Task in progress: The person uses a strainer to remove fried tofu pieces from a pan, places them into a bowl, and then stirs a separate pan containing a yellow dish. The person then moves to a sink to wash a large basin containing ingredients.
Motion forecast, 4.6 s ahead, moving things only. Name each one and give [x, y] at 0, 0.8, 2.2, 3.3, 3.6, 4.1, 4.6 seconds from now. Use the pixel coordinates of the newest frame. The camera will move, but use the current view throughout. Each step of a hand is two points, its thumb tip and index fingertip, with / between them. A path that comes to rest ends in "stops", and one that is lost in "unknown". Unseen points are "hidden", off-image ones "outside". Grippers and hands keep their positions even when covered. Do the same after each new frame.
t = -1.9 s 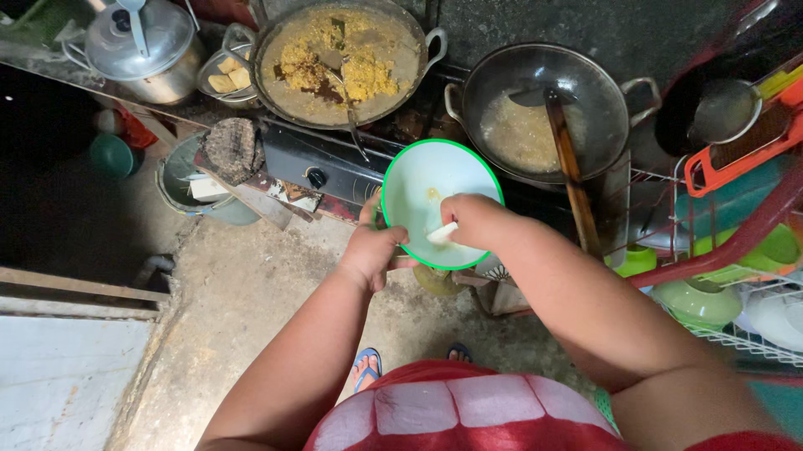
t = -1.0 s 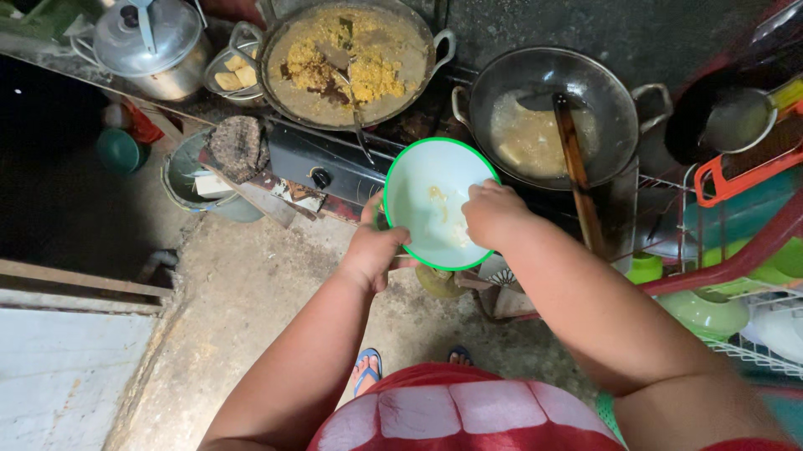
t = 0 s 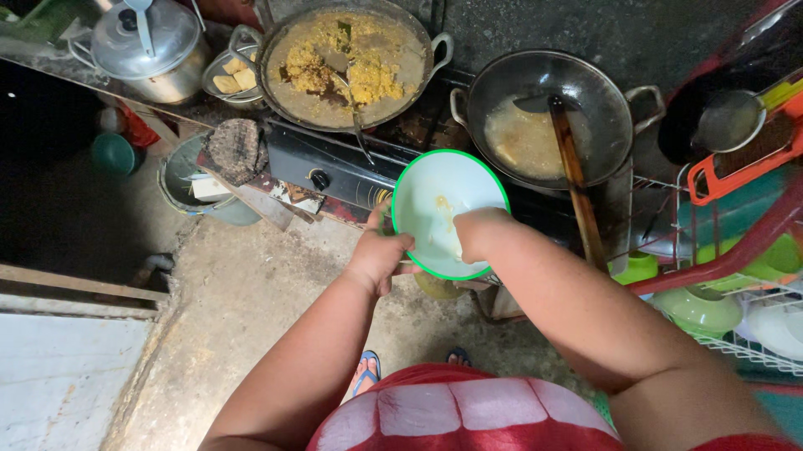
right hand: [472, 257]/[468, 238] [475, 215]/[463, 201] [469, 252]/[463, 252] [474, 235]/[465, 222] [476, 234]/[465, 231] [471, 253]/[452, 247] [464, 261]/[454, 259]

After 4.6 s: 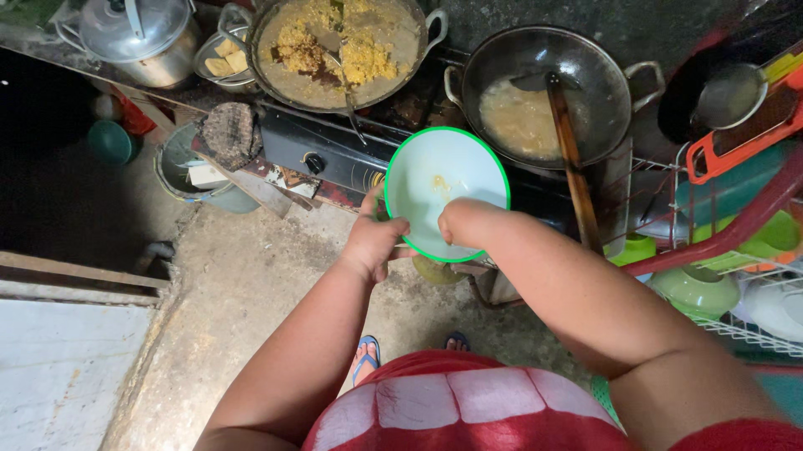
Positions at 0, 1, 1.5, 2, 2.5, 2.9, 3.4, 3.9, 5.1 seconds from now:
white bowl with green rim: [447, 194] [459, 176] [456, 180] [432, 192] [370, 215] [254, 220] [214, 191] [213, 163] [206, 147]
long metal spatula: [346, 90] [346, 90] [346, 90] [346, 90] [346, 90] [332, 63] [354, 6] [399, 5] [381, 14]
left hand: [406, 228]/[387, 184] [426, 217]/[397, 177] [424, 220]/[394, 183] [404, 235]/[370, 203] [346, 259]/[315, 240] [227, 266]/[209, 243] [183, 235]/[170, 216] [190, 208]/[172, 189] [180, 195]/[166, 173]
right hand: [458, 242]/[449, 240] [467, 225]/[458, 219] [479, 159]/[477, 153] [522, 109]/[513, 109] [389, 137]/[390, 133] [347, 115]/[356, 105] [395, 36]/[401, 37] [433, 0]/[440, 3] outside

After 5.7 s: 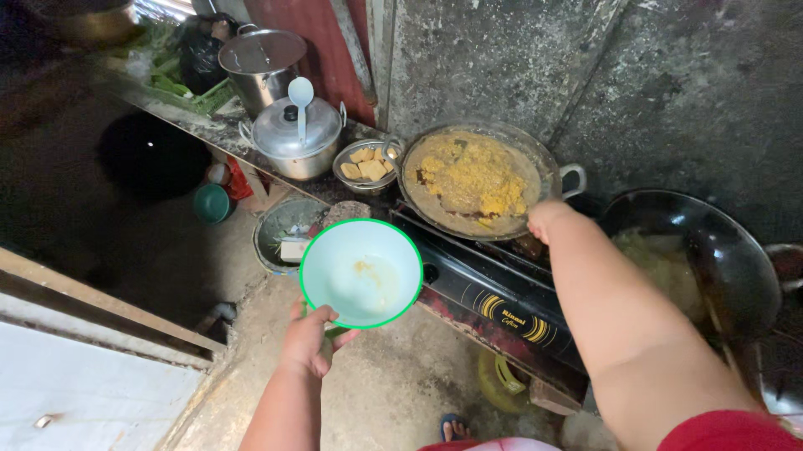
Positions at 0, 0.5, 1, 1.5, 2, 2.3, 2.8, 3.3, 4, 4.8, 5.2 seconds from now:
long metal spatula: [543, 185] [529, 169] [515, 164] [468, 192] [462, 214] [486, 198] [523, 180] [511, 166] [479, 204] [476, 201] [499, 228]
left hand: [336, 314]/[318, 290] [336, 312]/[314, 290] [337, 308]/[317, 279] [325, 324]/[305, 292] [328, 326]/[309, 301] [329, 322]/[310, 301] [339, 298]/[319, 277] [330, 313]/[312, 285] [328, 320]/[305, 302] [343, 301]/[324, 278] [345, 306]/[324, 283]
right hand: [529, 223]/[531, 228] [535, 197]/[537, 199] [556, 170]/[558, 171] [505, 203]/[503, 218] [489, 217]/[492, 221] [506, 201]/[509, 203] [547, 186]/[545, 188] [546, 182]/[550, 190] [484, 209]/[490, 219] [519, 211]/[526, 230] [539, 227]/[553, 242]

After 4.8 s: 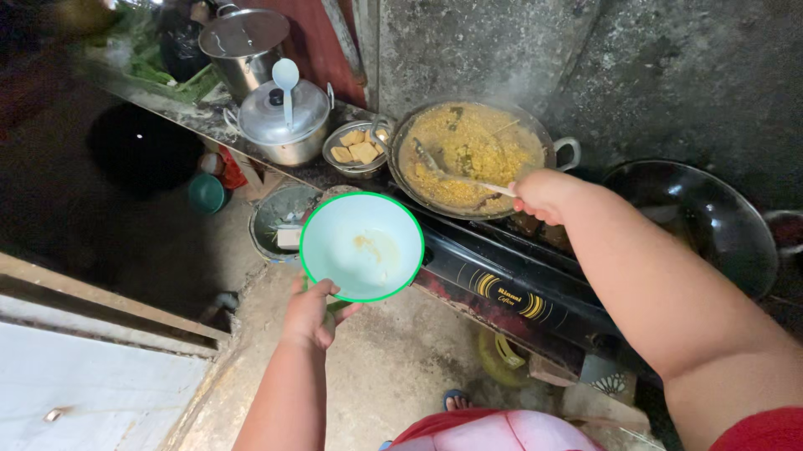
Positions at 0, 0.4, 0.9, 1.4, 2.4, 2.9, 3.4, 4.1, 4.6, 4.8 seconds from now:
white bowl with green rim: [361, 247] [363, 252] [358, 250] [352, 262] [333, 308] [241, 425] outside outside hidden hidden
long metal spatula: [467, 179] [492, 205] [512, 188] [510, 156] [497, 220] [497, 220] hidden hidden hidden hidden
left hand: [335, 286]/[315, 264] [337, 291]/[316, 269] [335, 293]/[312, 272] [330, 302]/[310, 285] [306, 349]/[293, 321] outside outside outside unknown
right hand: [511, 187]/[519, 206] [533, 203]/[548, 217] [531, 191]/[536, 192] [530, 165]/[530, 166] [463, 265]/[457, 263] [350, 333]/[343, 335] outside outside outside outside

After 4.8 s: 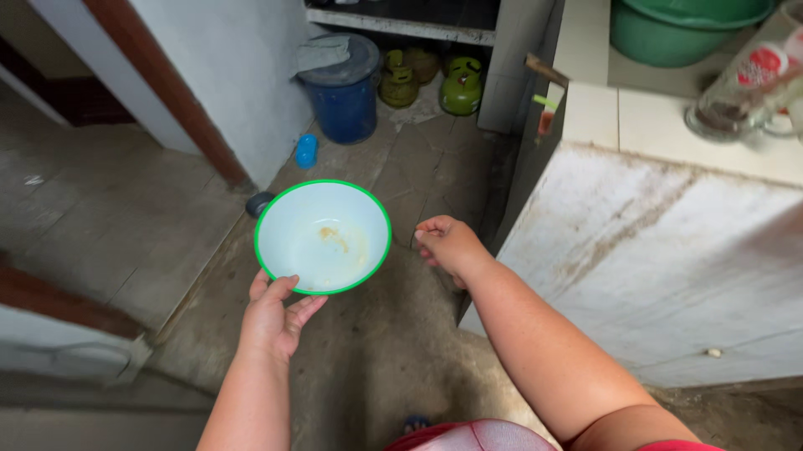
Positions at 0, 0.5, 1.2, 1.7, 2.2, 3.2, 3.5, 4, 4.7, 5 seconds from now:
white bowl with green rim: [322, 237] [377, 103] outside outside outside stops
left hand: [293, 279]/[272, 264] [342, 115]/[337, 108] outside/[472, 1] outside outside outside outside outside outside outside
right hand: [419, 234]/[418, 231] [421, 102]/[427, 108] outside outside [778, 51]/[788, 66] outside outside outside outside outside

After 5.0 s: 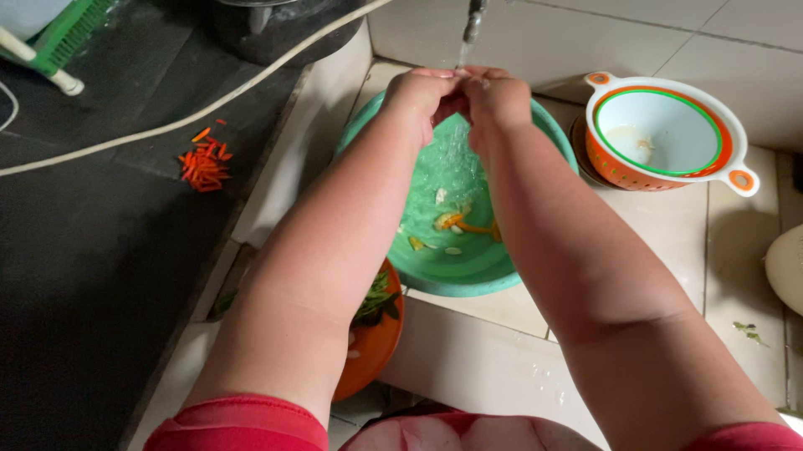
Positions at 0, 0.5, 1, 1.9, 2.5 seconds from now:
metal tap handle: [477, 6] outside outside hidden hidden
left hand: [456, 74]/[456, 74] [493, 17]/outside outside outside outside
right hand: [465, 77]/[460, 72] [486, 111]/[481, 120] [564, 199]/[552, 200] outside outside

